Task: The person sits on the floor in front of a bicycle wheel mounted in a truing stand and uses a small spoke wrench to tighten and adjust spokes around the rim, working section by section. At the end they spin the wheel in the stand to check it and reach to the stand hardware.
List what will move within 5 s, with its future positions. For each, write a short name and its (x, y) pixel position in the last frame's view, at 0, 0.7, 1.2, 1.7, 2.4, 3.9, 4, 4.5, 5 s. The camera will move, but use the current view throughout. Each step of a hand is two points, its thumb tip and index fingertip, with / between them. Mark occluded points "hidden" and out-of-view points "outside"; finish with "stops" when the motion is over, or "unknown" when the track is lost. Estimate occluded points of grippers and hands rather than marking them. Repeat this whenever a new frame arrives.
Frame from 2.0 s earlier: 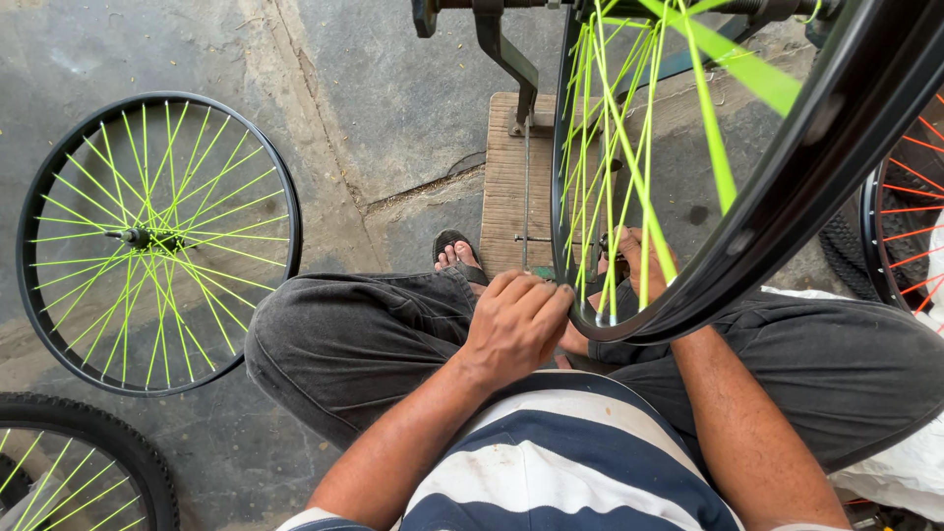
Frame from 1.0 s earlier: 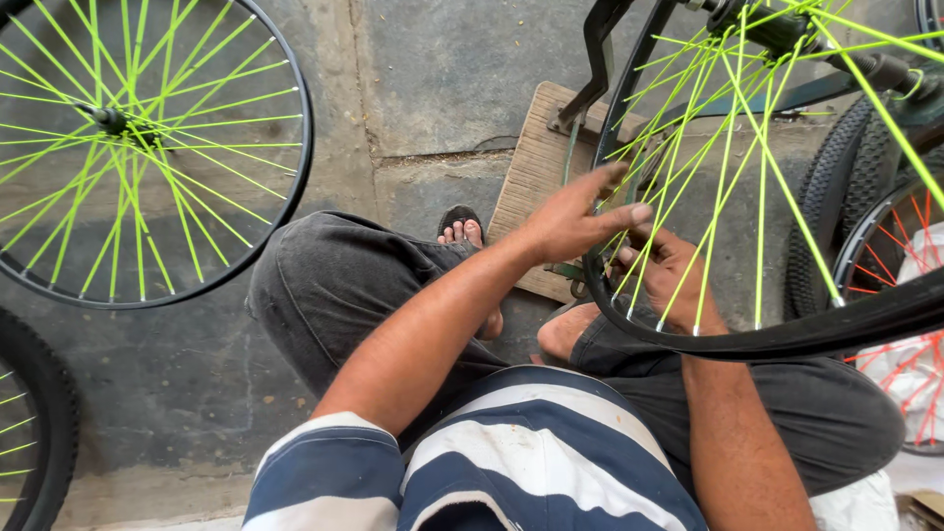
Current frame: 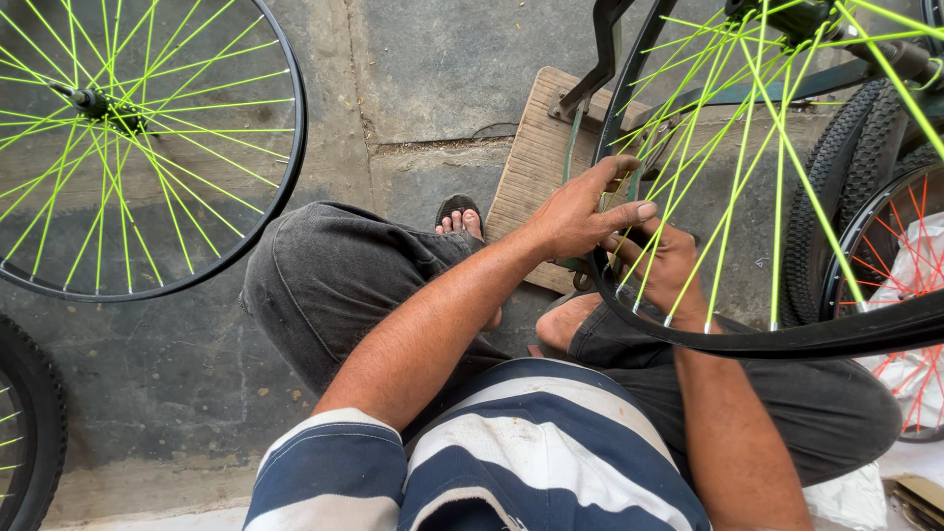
small round metal spoke wrench: hidden (641, 245) (616, 235) (611, 231) (617, 238) (618, 243) (617, 245) (615, 246) (591, 223)
left hand: (654, 210)/(637, 156) (641, 188)/(630, 153) (621, 247)/(620, 221) (621, 241)/(612, 200) (642, 224)/(630, 163) (644, 208)/(652, 184) (638, 215)/(651, 193) (616, 255)/(611, 226) (605, 204)/(603, 176)
right hand: (610, 237)/(608, 231) (640, 240)/(640, 219) (618, 245)/(623, 229) (618, 233)/(613, 220) (625, 237)/(622, 220) (624, 246)/(624, 224) (617, 241)/(616, 220) (619, 255)/(625, 237) (593, 231)/(591, 208)

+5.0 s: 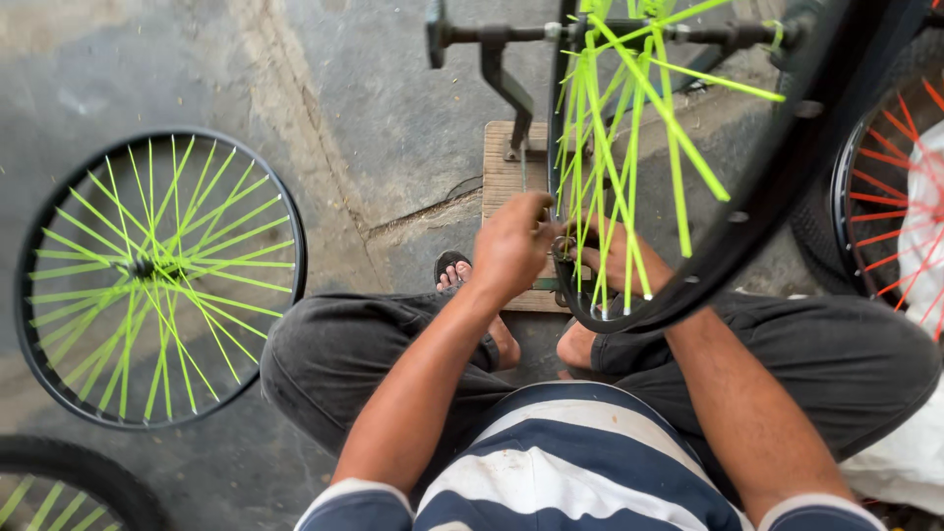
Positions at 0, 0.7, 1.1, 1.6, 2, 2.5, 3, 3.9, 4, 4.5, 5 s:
black bicycle wheel with neon green spokes: (686, 133) (684, 147) (683, 154) (687, 157) (688, 158) (693, 161) (696, 164) (695, 161) (696, 159) (698, 153) (690, 156)
small round metal spoke wrench: (566, 243) (639, 261) (645, 257) (620, 256) (579, 246) (571, 244) (570, 245) (564, 248) (565, 247) (632, 233) (635, 256)
left hand: (562, 225)/(553, 201) (566, 323)/(576, 288) (565, 325)/(571, 295) (578, 333)/(579, 305) (574, 335)/(579, 307) (575, 336)/(579, 309) (574, 336)/(579, 308) (577, 337)/(580, 309) (585, 336)/(586, 307) (631, 346)/(618, 319) (567, 326)/(572, 298)
right hand: (571, 250)/(563, 230) (648, 261)/(652, 250) (648, 263)/(655, 248) (623, 258)/(624, 241) (580, 251)/(580, 229) (571, 256)/(562, 236) (544, 247)/(570, 211) (561, 262)/(551, 237) (561, 249)/(548, 231) (635, 234)/(636, 220) (639, 250)/(643, 240)

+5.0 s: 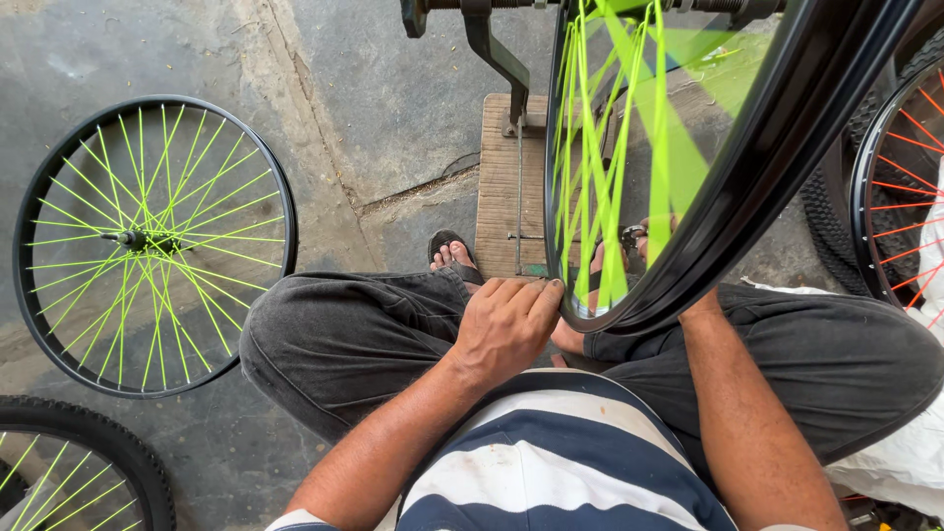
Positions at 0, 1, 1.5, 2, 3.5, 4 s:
black bicycle wheel with neon green spokes: (686, 133) (685, 140) (689, 145) (685, 141) outside outside
small round metal spoke wrench: (631, 237) (634, 234) (625, 239) (627, 237) (555, 214) (552, 213)
left hand: (550, 310)/(555, 282) (541, 295)/(550, 266) (552, 304)/(556, 277) (555, 308)/(558, 282) (565, 268)/(561, 254) (569, 268)/(567, 251)
right hand: (635, 232)/(640, 221) (632, 231)/(638, 215) (632, 234)/(637, 218) (629, 235)/(634, 223) (525, 228)/(551, 189) (534, 221)/(543, 186)

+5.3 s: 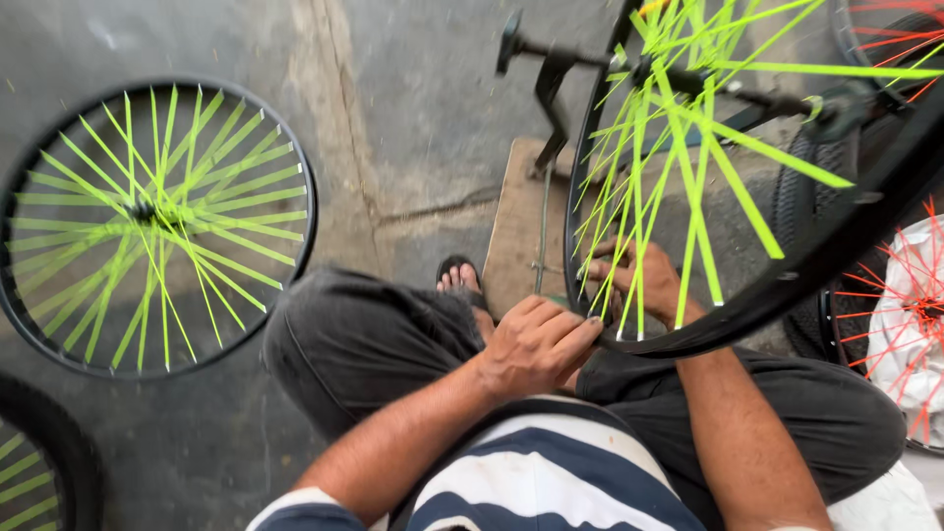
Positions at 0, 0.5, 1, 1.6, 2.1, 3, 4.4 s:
black bicycle wheel with neon green spokes: (723, 148) (702, 169) (708, 165) (709, 166) (709, 163) (688, 188) (703, 198)
left hand: (590, 350)/(595, 323) (590, 353)/(597, 327) (590, 352)/(591, 325) (595, 358)/(597, 330) (589, 356)/(592, 327) (563, 330)/(569, 304) (570, 338)/(575, 314)
right hand: (584, 265)/(586, 257) (573, 269)/(589, 271) (592, 274)/(597, 260) (582, 276)/(572, 248) (573, 268)/(563, 240) (645, 302)/(652, 293) (632, 283)/(640, 269)

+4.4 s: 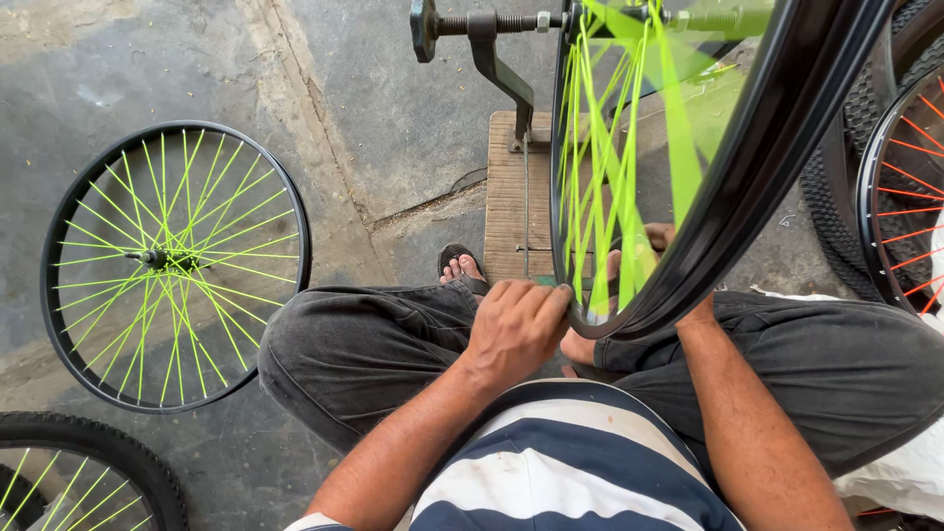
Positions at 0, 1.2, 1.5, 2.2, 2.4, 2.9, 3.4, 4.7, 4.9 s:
black bicycle wheel with neon green spokes: (681, 140) (685, 136) (676, 120) (666, 120) (664, 121) (666, 120) (679, 118) (673, 142) (677, 139)
small round metal spoke wrench: hidden (620, 238) (581, 228) (573, 229) (571, 230) (567, 233) (576, 226) (584, 210) (608, 221)
left hand: (562, 316)/(562, 291) (569, 324)/(569, 301) (571, 323)/(571, 298) (577, 322)/(574, 305) (578, 319)/(573, 305) (579, 322)/(576, 304) (573, 323)/(574, 298) (619, 354)/(592, 294) (630, 332)/(612, 301)
right hand: (636, 241)/(643, 225) (628, 234)/(631, 213) (586, 233)/(585, 215) (568, 245)/(579, 216) (568, 247)/(577, 222) (573, 240)/(562, 218) (562, 249)/(580, 219) (580, 210)/(589, 191) (610, 221)/(615, 205)

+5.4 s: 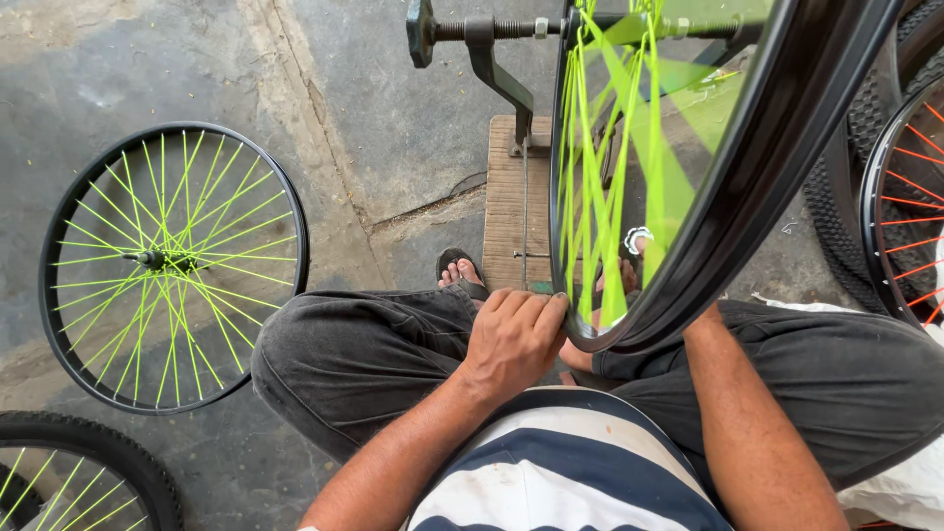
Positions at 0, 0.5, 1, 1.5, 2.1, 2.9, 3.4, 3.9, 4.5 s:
left hand: (559, 327)/(560, 299) (560, 325)/(562, 298) (577, 353)/(560, 307) (668, 157)/(697, 70) (511, 231)/(500, 231) (526, 242)/(523, 238) (524, 244)/(522, 239) (524, 244)/(521, 239) (519, 240)/(508, 224)
right hand: (636, 235)/(639, 224) (633, 226)/(610, 236) (635, 232)/(644, 219) (641, 230)/(650, 219) (632, 232)/(640, 222) (630, 239)/(643, 224) (632, 241)/(643, 225) (630, 244)/(647, 237) (634, 244)/(648, 243)

